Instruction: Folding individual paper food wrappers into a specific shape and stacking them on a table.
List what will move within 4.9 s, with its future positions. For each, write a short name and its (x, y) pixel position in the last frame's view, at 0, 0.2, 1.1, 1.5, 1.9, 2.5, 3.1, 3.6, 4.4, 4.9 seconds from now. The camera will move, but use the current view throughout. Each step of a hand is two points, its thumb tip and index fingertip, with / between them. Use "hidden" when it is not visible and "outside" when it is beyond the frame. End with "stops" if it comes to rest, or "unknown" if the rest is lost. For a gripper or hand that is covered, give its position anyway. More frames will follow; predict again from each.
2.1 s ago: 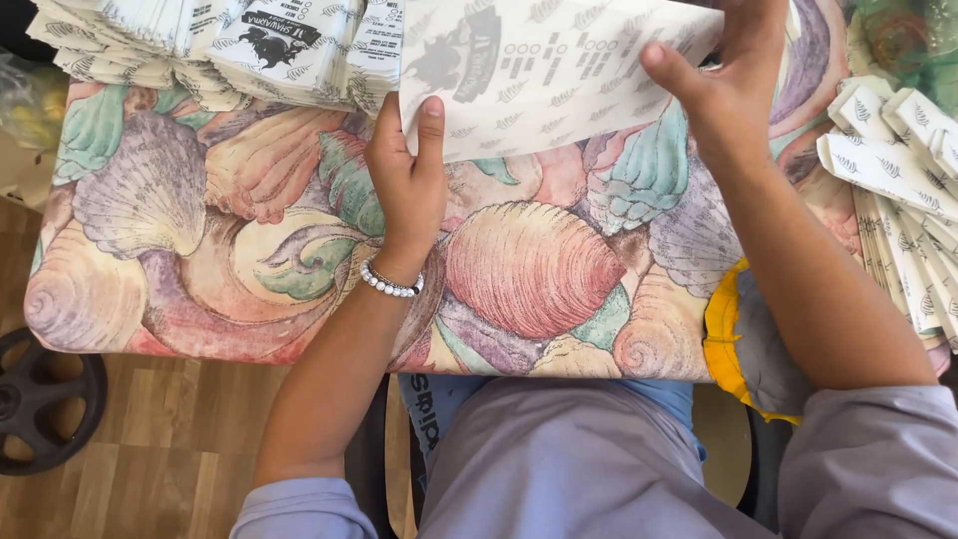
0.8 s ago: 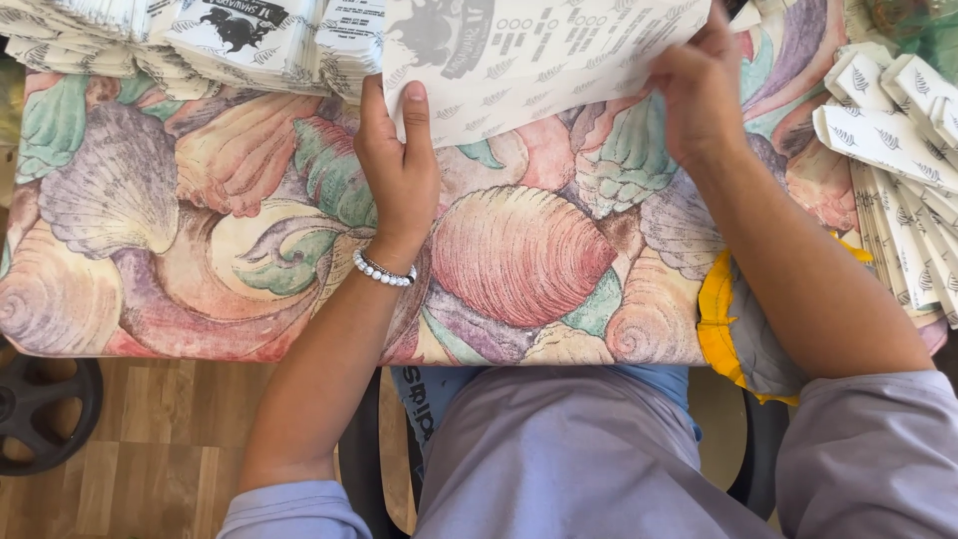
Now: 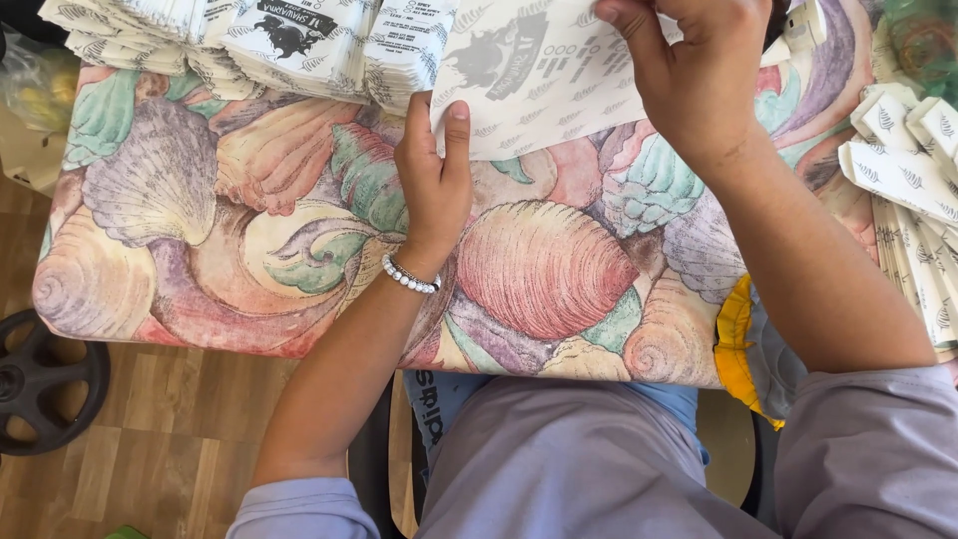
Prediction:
white printed paper food wrapper: (551, 72) (549, 92) (553, 253) (552, 253) (549, 251) (546, 254) (544, 251) (549, 253) (564, 252) (562, 254)
left hand: (459, 107)/(460, 105) (458, 151)/(452, 169) (468, 169)/(467, 170) (461, 172)/(462, 173) (461, 168)/(460, 173) (463, 176)/(465, 183) (462, 175)/(462, 185) (469, 194)/(488, 177) (479, 214)/(497, 171) (481, 217)/(514, 173)

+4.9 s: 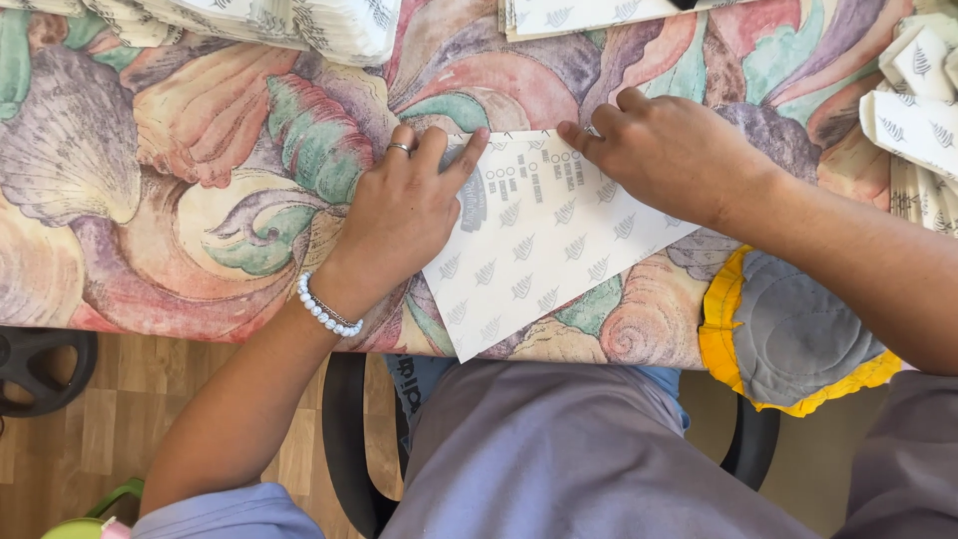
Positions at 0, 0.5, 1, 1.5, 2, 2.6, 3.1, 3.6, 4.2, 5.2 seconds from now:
white printed paper food wrapper: (539, 225) (541, 221) (545, 221) (545, 222) (546, 220) (549, 219) (554, 224) (538, 223) (542, 220) (587, 201)
left hand: (446, 185)/(481, 132) (454, 177)/(498, 131) (468, 185)/(512, 129) (467, 174)/(519, 128) (494, 176)/(525, 128) (547, 185)/(553, 122) (547, 182)/(545, 124) (488, 183)/(494, 128) (486, 183)/(494, 128) (556, 161)/(545, 146)
right hand: (628, 140)/(567, 123) (660, 142)/(608, 122) (664, 142)/(603, 126) (653, 140)/(580, 123) (649, 140)/(580, 123) (672, 127)/(678, 133) (600, 144)/(586, 131) (552, 141)/(557, 142) (668, 129)/(652, 128) (749, 121)/(760, 31)

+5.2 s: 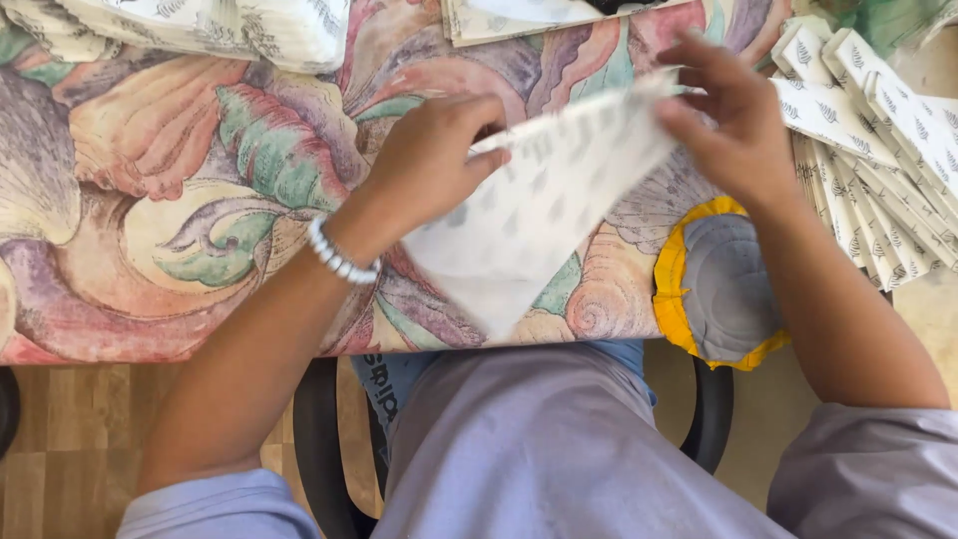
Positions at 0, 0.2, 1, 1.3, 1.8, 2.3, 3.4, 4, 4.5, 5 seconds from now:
white printed paper food wrapper: (536, 195) (547, 96) (484, 121) (469, 131) (565, 98) (559, 93) (549, 198) (556, 202) (561, 167) (559, 174)
left hand: (504, 160)/(493, 146) (460, 151)/(442, 135) (413, 233)/(401, 206) (377, 213)/(375, 179) (461, 158)/(456, 130) (465, 154)/(460, 126) (436, 175)/(442, 169) (425, 205)/(435, 198) (403, 185)/(413, 160) (388, 185)/(396, 167)
right hand: (666, 112)/(666, 36) (656, 159)/(635, 44) (549, 176)/(556, 146) (555, 177)/(573, 122) (542, 156)/(564, 136) (564, 134)/(595, 102) (524, 151)/(486, 96) (555, 259)/(579, 251) (645, 166)/(682, 118) (642, 172)/(685, 113)

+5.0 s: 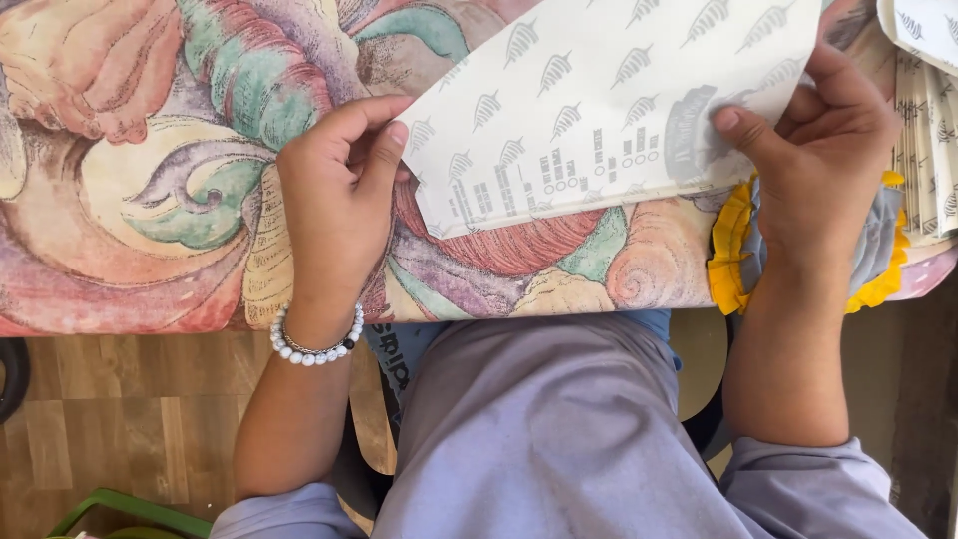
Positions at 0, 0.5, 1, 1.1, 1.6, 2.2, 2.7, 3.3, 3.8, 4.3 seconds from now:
white printed paper food wrapper: (614, 112) (577, 139) (603, 161) (597, 164) (595, 166) (596, 167) (591, 167) (595, 167) (602, 162) (576, 166)
left hand: (399, 125)/(409, 102) (398, 140)/(413, 121) (442, 246)/(465, 232) (442, 246)/(461, 234) (441, 242)/(462, 232) (450, 249)/(478, 226) (463, 243)/(480, 225) (457, 236)/(467, 243) (466, 238)/(479, 222) (459, 237)/(480, 224)
right hand: (714, 109)/(782, 29) (519, 254)/(517, 229) (516, 275)/(513, 239) (521, 272)/(515, 247) (532, 232)/(506, 226) (555, 231)/(534, 221) (610, 216)/(589, 210) (640, 211)/(626, 205) (523, 200)/(496, 174) (574, 131)/(579, 141)

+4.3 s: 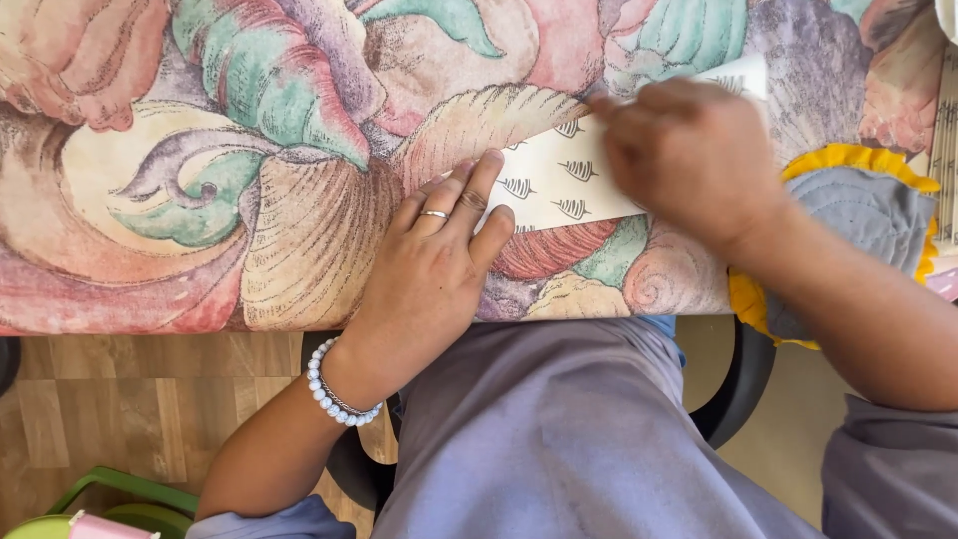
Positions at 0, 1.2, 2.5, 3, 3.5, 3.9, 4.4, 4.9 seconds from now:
white printed paper food wrapper: (602, 162) (625, 153) (636, 125) (624, 130) (618, 125) (600, 130) stops
left hand: (475, 235)/(498, 222) (485, 238)/(578, 196) (542, 211)/(549, 128) (535, 208)/(569, 134) (529, 207)/(568, 134) (530, 207)/(562, 153) (526, 217)/(558, 150) (499, 207)/(538, 189)
right hand: (600, 122)/(604, 133) (616, 217)/(612, 208) (717, 43)/(711, 23) (738, 8)/(714, 46) (614, 186)/(607, 168) (597, 194)/(589, 190) (637, 167)/(612, 169) (679, 164)/(639, 169)

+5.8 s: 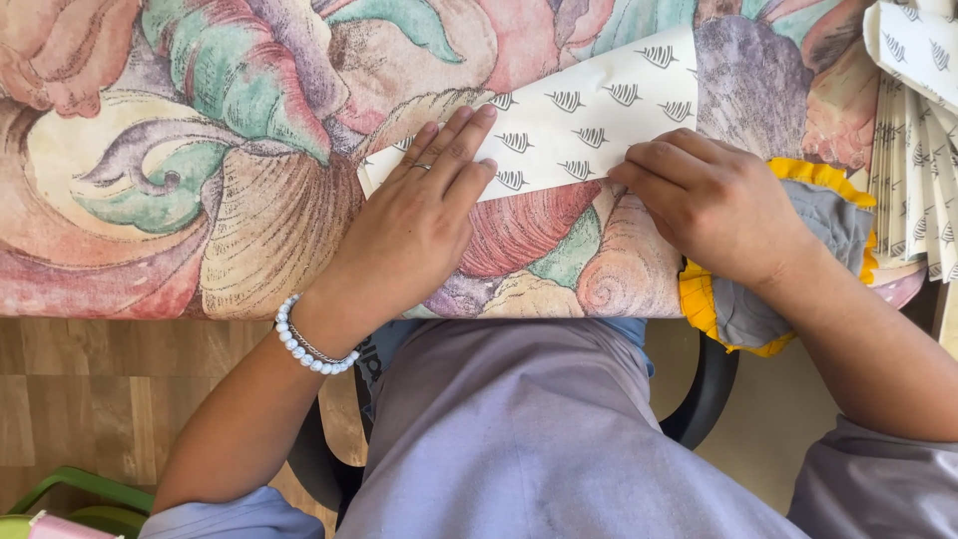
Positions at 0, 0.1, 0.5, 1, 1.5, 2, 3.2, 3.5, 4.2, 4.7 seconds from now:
white printed paper food wrapper: (546, 129) (545, 129) (544, 129) (543, 129) (538, 128) (536, 128) (544, 129) (525, 138) (523, 138) (624, 134)
left hand: (464, 198)/(488, 169) (465, 202)/(490, 165) (478, 207)/(508, 140) (474, 203)/(509, 143) (476, 205)/(534, 170) (424, 210)/(503, 184) (438, 211)/(493, 159) (413, 218)/(509, 179) (453, 155)/(428, 117) (518, 114)/(505, 110)
right hand: (646, 168)/(618, 171) (642, 167)/(617, 172) (567, 156)/(534, 120) (662, 61)/(622, 43) (604, 176)/(585, 172) (662, 161)/(628, 158) (687, 26)/(643, 29) (517, 164)/(477, 101) (513, 162)/(479, 82) (701, 114)/(729, 110)

